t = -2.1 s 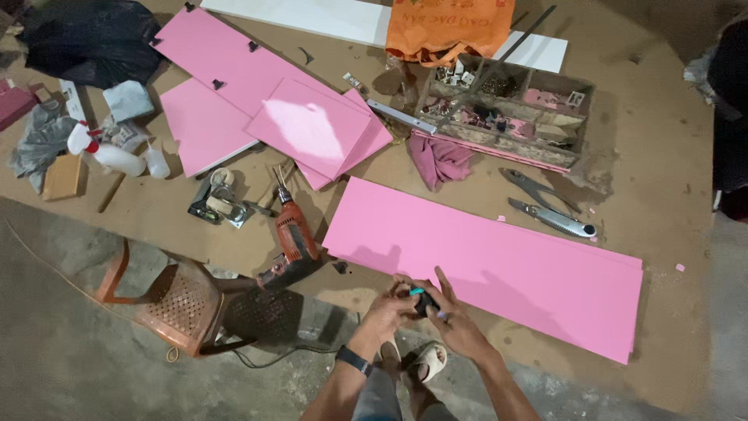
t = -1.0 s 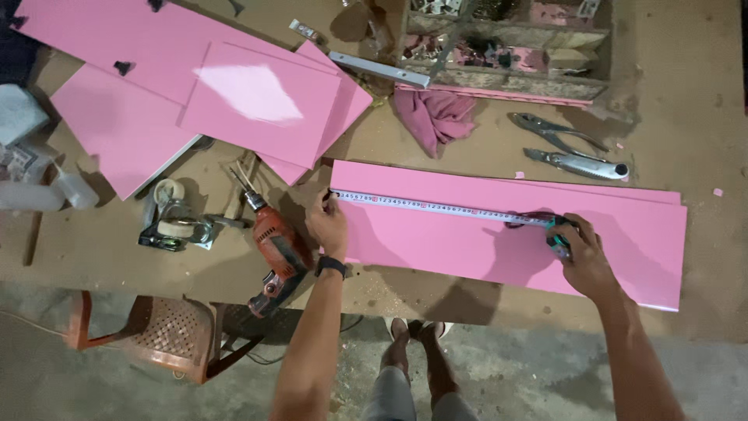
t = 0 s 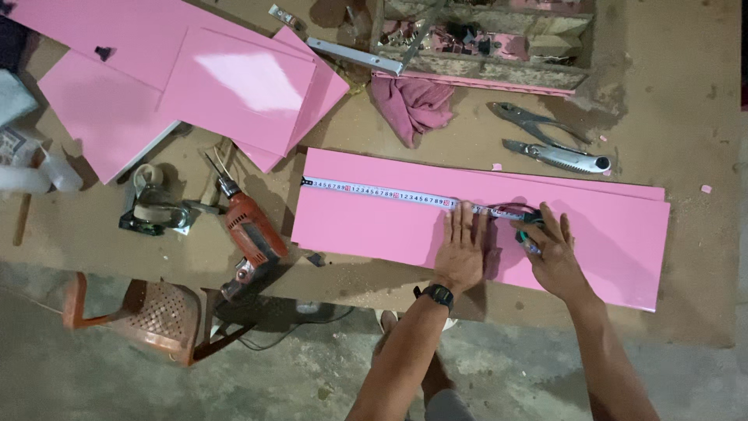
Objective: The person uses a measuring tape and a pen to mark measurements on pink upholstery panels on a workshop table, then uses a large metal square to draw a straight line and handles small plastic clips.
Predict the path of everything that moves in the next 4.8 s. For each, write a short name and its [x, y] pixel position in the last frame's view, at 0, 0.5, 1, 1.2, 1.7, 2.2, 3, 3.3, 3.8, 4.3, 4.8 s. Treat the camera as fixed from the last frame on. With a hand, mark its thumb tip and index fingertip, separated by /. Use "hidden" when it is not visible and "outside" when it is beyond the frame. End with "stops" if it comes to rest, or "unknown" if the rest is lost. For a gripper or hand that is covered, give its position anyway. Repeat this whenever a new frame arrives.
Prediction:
green and black tape measure: [538, 233] [530, 232] [523, 231] [523, 231] [523, 231] [523, 231] [523, 231] [523, 231] [523, 231] [514, 222] [509, 220]
blue and white pen: [531, 244] [516, 209] [491, 213] [489, 213] [495, 216] [490, 216] [488, 217] [488, 217] [488, 217] [512, 226] [501, 225]
left hand: [495, 251]/[485, 209] [493, 248]/[482, 217] [488, 249]/[482, 220] [491, 255]/[486, 221] [491, 252]/[484, 222] [490, 254]/[484, 226] [490, 254]/[486, 225] [489, 255]/[487, 224] [490, 258]/[488, 226] [487, 246]/[485, 213] [341, 205]/[309, 192]
right hand: [524, 244]/[508, 226] [518, 182]/[479, 184] [456, 208]/[453, 209] [458, 208]/[455, 206] [461, 208]/[461, 212] [459, 213]/[457, 212] [460, 212]/[457, 210] [460, 213]/[456, 209] [460, 212]/[455, 212] [494, 216]/[500, 206] [491, 212]/[497, 210]

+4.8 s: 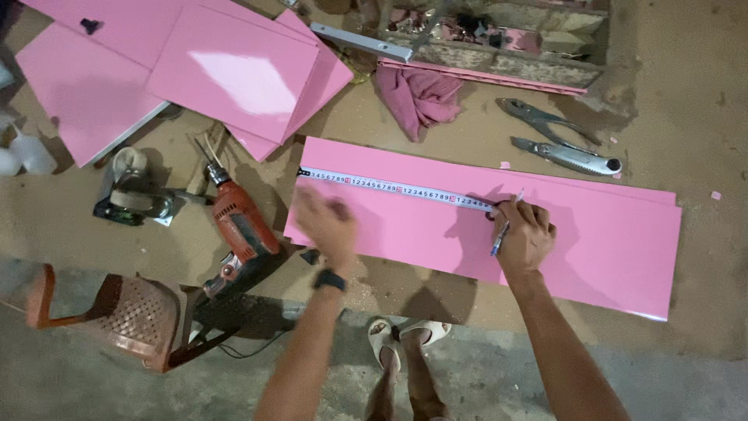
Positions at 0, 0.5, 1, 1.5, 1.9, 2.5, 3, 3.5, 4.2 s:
left hand: [338, 199]/[304, 183] [301, 176]/[299, 175] stops

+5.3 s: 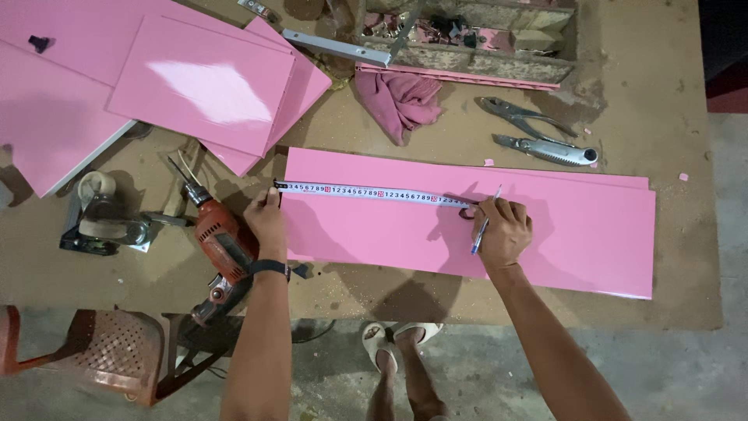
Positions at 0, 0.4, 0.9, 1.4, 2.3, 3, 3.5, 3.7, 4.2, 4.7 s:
blue and white pen: [485, 222] [485, 223] [486, 221] [492, 222] [490, 222] [482, 214] [478, 208] [476, 209] [475, 209] [508, 222]
left hand: [274, 193]/[279, 201] [276, 192]/[280, 201] [275, 192]/[281, 196] [287, 197]/[281, 190] [458, 245]/[457, 211] [455, 240]/[451, 214] [461, 240]/[453, 220] [461, 240]/[453, 217] [454, 236]/[451, 222] [462, 239]/[460, 207]
right hand: [477, 209]/[483, 210] [479, 208]/[483, 212] [476, 211]/[483, 211] [483, 210]/[489, 211] [477, 217]/[486, 210] [456, 209]/[446, 204] [451, 211]/[449, 208] [452, 212]/[449, 208] [455, 209]/[453, 208] [489, 192]/[479, 188]

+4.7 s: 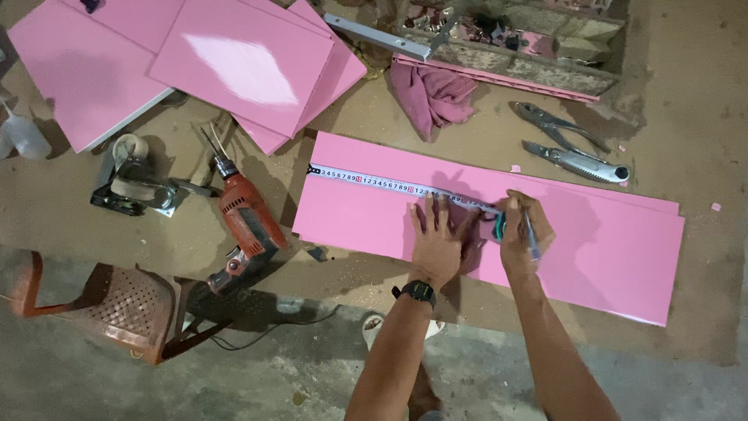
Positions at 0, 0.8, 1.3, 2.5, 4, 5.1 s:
blue and white pen: [528, 230] [496, 223] [497, 224] [504, 230] [508, 230] [496, 225]
left hand: [478, 242]/[480, 210] [318, 176]/[305, 178] [311, 171]/[301, 170] [306, 171]/[315, 153] [301, 169]/[309, 170] [298, 171]/[305, 162]
right hand: [513, 198]/[503, 193] [487, 211]/[492, 211] [488, 213]/[492, 212] [501, 210]/[497, 212] [494, 211]/[500, 209] [485, 211]/[490, 211]

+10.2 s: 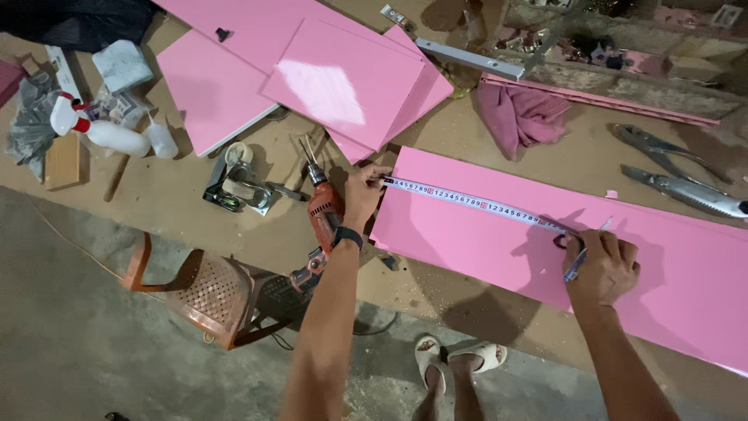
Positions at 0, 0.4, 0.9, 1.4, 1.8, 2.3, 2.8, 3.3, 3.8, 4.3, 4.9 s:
green and black tape measure: [593, 254] [587, 253] [586, 256] [585, 255] [584, 253] [587, 253] [571, 240] [607, 242] [629, 251] [624, 257] [629, 243]
blue and white pen: [584, 253] [576, 254] [575, 252] [574, 251] [573, 250] [574, 250] [567, 250] [615, 228] [631, 244] [625, 249] outside
large metal square: [489, 63] [489, 63] [489, 63] [489, 63] [489, 63] [489, 63] [489, 63] [489, 63] [481, 68] [497, 28] [431, 87]
left hand: [377, 184]/[392, 171] [380, 182]/[389, 169] [380, 181]/[387, 167] [380, 181]/[389, 169] [381, 182]/[387, 169] [385, 187]/[400, 174] [559, 252]/[567, 225] [296, 314]/[289, 297] [457, 105]/[467, 64] [479, 44]/[477, 40] [426, 88]/[394, 117]
right hand: [576, 230]/[581, 238] [566, 243]/[576, 240] [567, 241]/[575, 240] [566, 242]/[574, 240] [564, 241]/[573, 239] [554, 242]/[573, 239] [558, 270]/[573, 223] [591, 239]/[634, 202] [615, 249]/[647, 225] [611, 257]/[642, 231] [726, 412]/[746, 402]

